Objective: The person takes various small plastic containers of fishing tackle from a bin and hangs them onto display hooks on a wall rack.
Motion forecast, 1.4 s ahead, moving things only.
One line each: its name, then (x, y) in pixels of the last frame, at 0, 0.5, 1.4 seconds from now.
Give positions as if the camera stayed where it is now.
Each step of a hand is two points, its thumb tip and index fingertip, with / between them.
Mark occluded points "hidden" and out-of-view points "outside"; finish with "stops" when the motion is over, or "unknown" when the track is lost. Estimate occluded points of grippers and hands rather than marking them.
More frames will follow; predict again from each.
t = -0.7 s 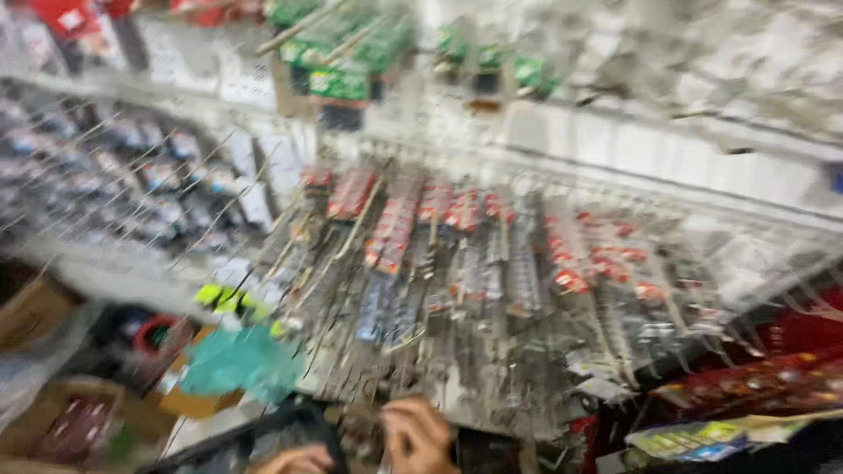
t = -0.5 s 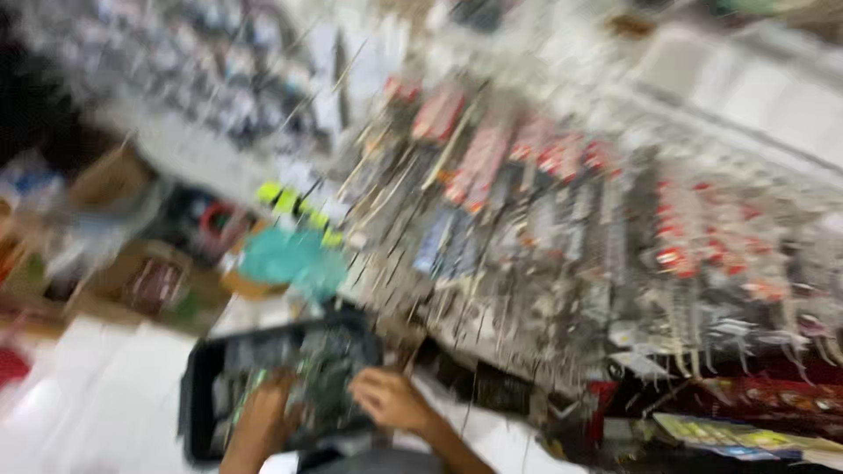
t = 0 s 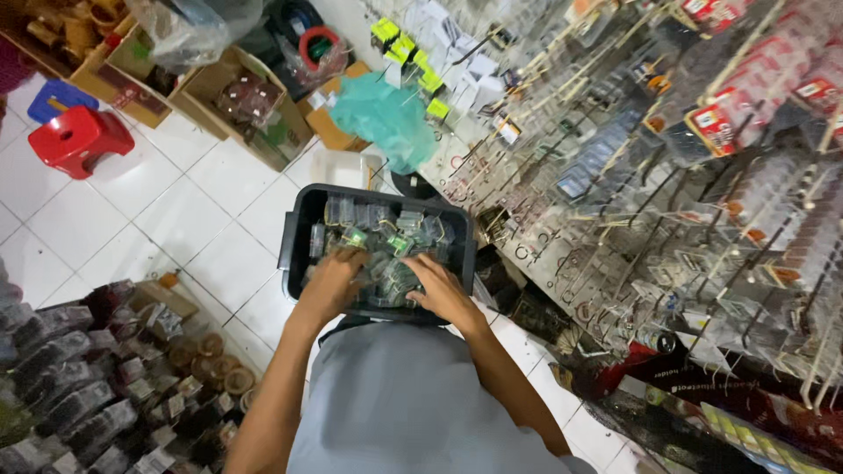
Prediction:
small clear plastic tackle container with green label: hidden (394, 272) (585, 275)
left hand: (364, 291)/(371, 265) (384, 292)/(392, 280) (567, 288)/(608, 273)
right hand: (401, 299)/(404, 270) (398, 310)/(398, 279) (576, 285)/(588, 285)

